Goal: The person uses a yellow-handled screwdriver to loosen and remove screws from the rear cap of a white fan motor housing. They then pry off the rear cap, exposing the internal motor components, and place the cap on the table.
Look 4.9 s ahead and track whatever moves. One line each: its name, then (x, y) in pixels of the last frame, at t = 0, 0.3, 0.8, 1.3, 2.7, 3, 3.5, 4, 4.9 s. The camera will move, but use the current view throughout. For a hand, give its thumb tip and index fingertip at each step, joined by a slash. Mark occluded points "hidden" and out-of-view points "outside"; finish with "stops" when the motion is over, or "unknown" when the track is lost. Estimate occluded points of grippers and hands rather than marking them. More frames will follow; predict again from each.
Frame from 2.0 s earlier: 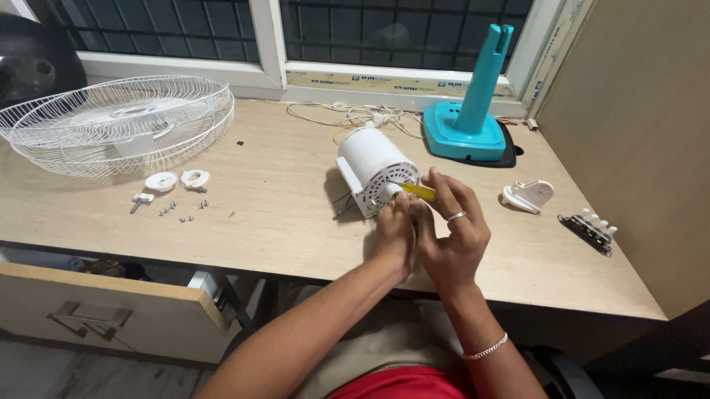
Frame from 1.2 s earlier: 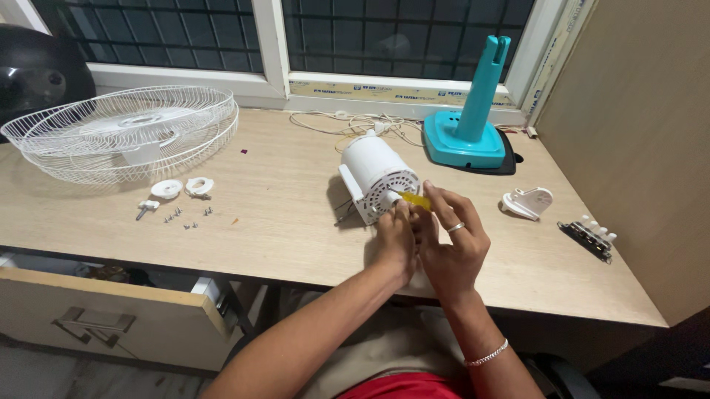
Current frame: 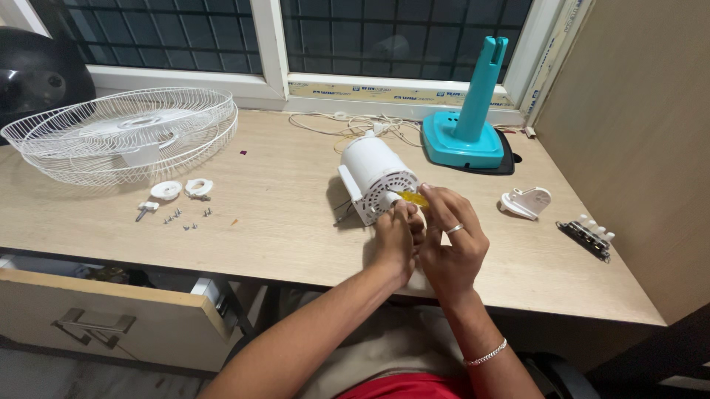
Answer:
yellow-handled screwdriver: (412, 197) (410, 198) (411, 199) (413, 199) (413, 198) (414, 200) (414, 204) (449, 195) (442, 218)
left hand: (401, 200)/(415, 213) (399, 201)/(416, 212) (400, 202)/(417, 213) (399, 206)/(419, 214) (403, 205)/(417, 214) (404, 202)/(416, 215) (403, 207)/(418, 218) (400, 203)/(423, 214) (460, 240)/(445, 263)
right hand: (430, 206)/(425, 183) (420, 209)/(421, 189) (417, 213)/(419, 192) (423, 213)/(423, 187) (421, 215)/(422, 188) (431, 212)/(424, 188) (423, 213)/(423, 190) (463, 194)/(468, 188) (446, 231)/(454, 218)

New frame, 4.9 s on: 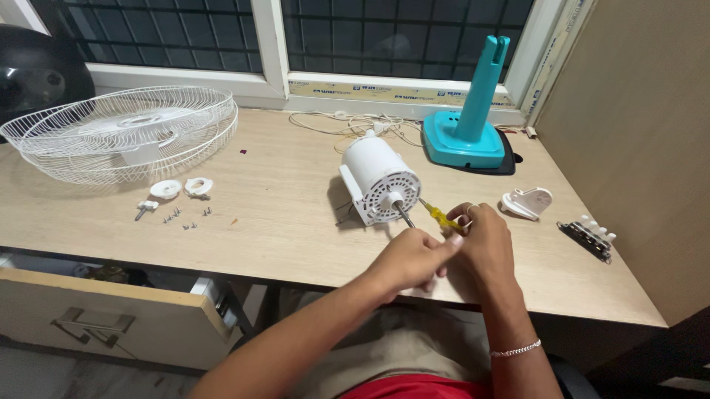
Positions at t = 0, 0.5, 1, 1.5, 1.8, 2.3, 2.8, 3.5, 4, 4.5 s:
white fan motor housing: (379, 177) (383, 177) (379, 174) (381, 171) (385, 170) (379, 162) stops
left hand: (458, 239)/(443, 262) (375, 189)/(382, 167) (374, 192)/(377, 174) (380, 189)/(383, 173) (386, 180)/(388, 172) (369, 188)/(373, 165) (394, 198)/(396, 196) (246, 184)/(237, 165) (194, 205)/(183, 188) (199, 210)/(197, 189)
right hand: (445, 231)/(452, 217) (410, 218)/(412, 209) (388, 196)/(393, 190) (391, 199)/(397, 198) (388, 219)/(393, 214) (392, 214)/(394, 208) (390, 212)/(397, 207) (364, 238)/(371, 227) stops

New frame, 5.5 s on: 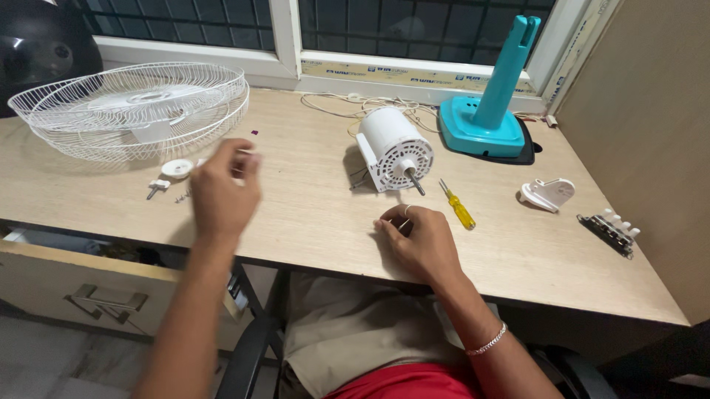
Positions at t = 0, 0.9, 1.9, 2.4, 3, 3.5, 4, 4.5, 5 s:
white fan motor housing: (394, 149) (394, 149) (400, 151) (400, 152) (413, 140) (387, 144) stops
yellow-handled screwdriver: (457, 205) (457, 205) (457, 205) (457, 205) (457, 205) (457, 205) (470, 210) (478, 144) (416, 161)
left hand: (256, 158)/(253, 149) (354, 126)/(357, 127) (396, 201)/(389, 127) (398, 209)/(399, 130) (405, 167)/(381, 118) (373, 129)/(354, 123) (389, 159)/(353, 106) (389, 161)/(357, 110) (390, 153)/(360, 117)
right hand: (378, 224)/(385, 220) (428, 162)/(444, 150) (427, 158)/(445, 136) (429, 154)/(437, 145) (463, 126)/(449, 135) (431, 162)/(447, 164) (454, 197)/(441, 189) (440, 137)/(446, 130) (395, 165)/(400, 152)

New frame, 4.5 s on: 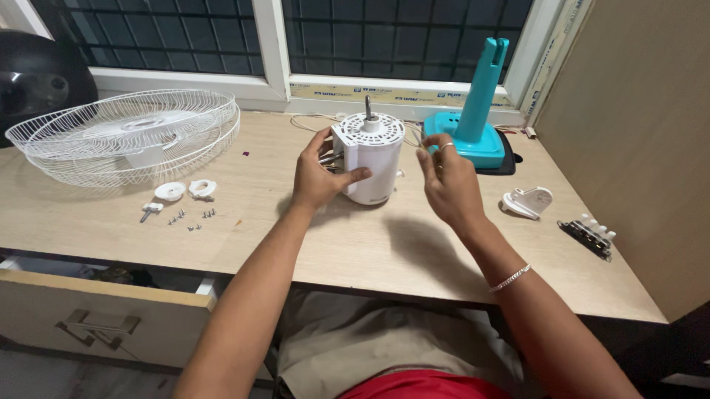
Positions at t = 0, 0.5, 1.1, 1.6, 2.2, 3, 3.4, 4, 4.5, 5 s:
white fan motor housing: (369, 158) (364, 156) (366, 156) (366, 156) (373, 160) (377, 164) (393, 168) (398, 199) (371, 204) (399, 212)
yellow-handled screwdriver: (436, 158) (383, 174) (387, 172) (387, 173) (399, 171) (403, 179) (418, 179) (424, 224) (395, 237) (407, 257)
left hand: (371, 174)/(340, 127) (371, 167)/(342, 133) (378, 164)/(343, 143) (375, 166)/(342, 147) (383, 173)/(350, 145) (385, 177)/(357, 141) (402, 183)/(372, 144) (409, 215)/(375, 182) (367, 228)/(343, 184) (393, 237)/(374, 193)
right hand: (416, 150)/(422, 143) (376, 178)/(381, 165) (376, 177)/(390, 169) (376, 172)/(388, 167) (390, 174)/(394, 161) (396, 179)/(400, 165) (418, 187)/(419, 176) (419, 230)/(424, 220) (385, 248)/(391, 233) (399, 262)/(408, 246)

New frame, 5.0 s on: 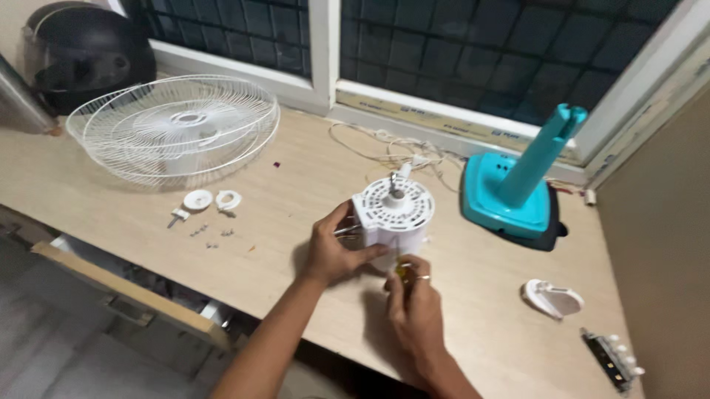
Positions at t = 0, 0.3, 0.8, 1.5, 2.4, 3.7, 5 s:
white fan motor housing: (394, 221) (421, 203) (440, 188) (403, 187) (382, 142) (380, 162) (382, 167)
yellow-handled screwdriver: (401, 269) (439, 239) (461, 214) (429, 220) (409, 172) (404, 186) (412, 188)
left hand: (388, 245)/(369, 200) (417, 228)/(396, 187) (439, 213)/(410, 170) (401, 215)/(372, 173) (379, 163)/(357, 130) (377, 183)/(356, 152) (381, 198)/(367, 172)
right hand: (393, 270)/(403, 254) (429, 244)/(439, 232) (451, 218)/(462, 206) (417, 223)/(425, 208) (402, 179)/(406, 170) (397, 190)/(397, 178) (407, 194)/(401, 199)

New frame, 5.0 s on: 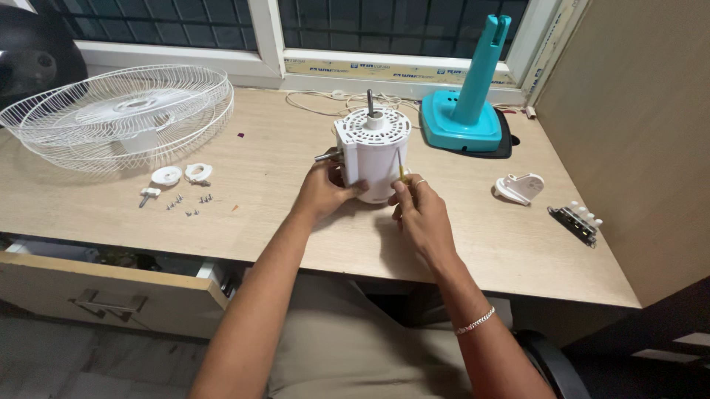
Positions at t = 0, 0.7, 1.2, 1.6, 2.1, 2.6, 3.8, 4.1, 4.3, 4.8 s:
yellow-handled screwdriver: (403, 176) (403, 176) (408, 174) (423, 172) (427, 169) (450, 152) (406, 174) (408, 176) (405, 162) (403, 165)
left hand: (371, 187)/(358, 159) (367, 185)/(356, 161) (368, 186)/(356, 161) (367, 187)/(356, 162) (367, 185)/(349, 157) (354, 174)/(336, 147) (376, 187)/(344, 140) (372, 182)/(340, 140) (375, 184)/(332, 131) (395, 186)/(334, 131)
right hand: (397, 184)/(391, 188) (399, 180)/(405, 171) (400, 178)/(407, 172) (411, 167)/(419, 158) (421, 170)/(426, 162) (437, 145)/(439, 146) (395, 175)/(390, 180) (398, 177)/(401, 182) (408, 168)/(402, 179) (403, 171)/(401, 171)

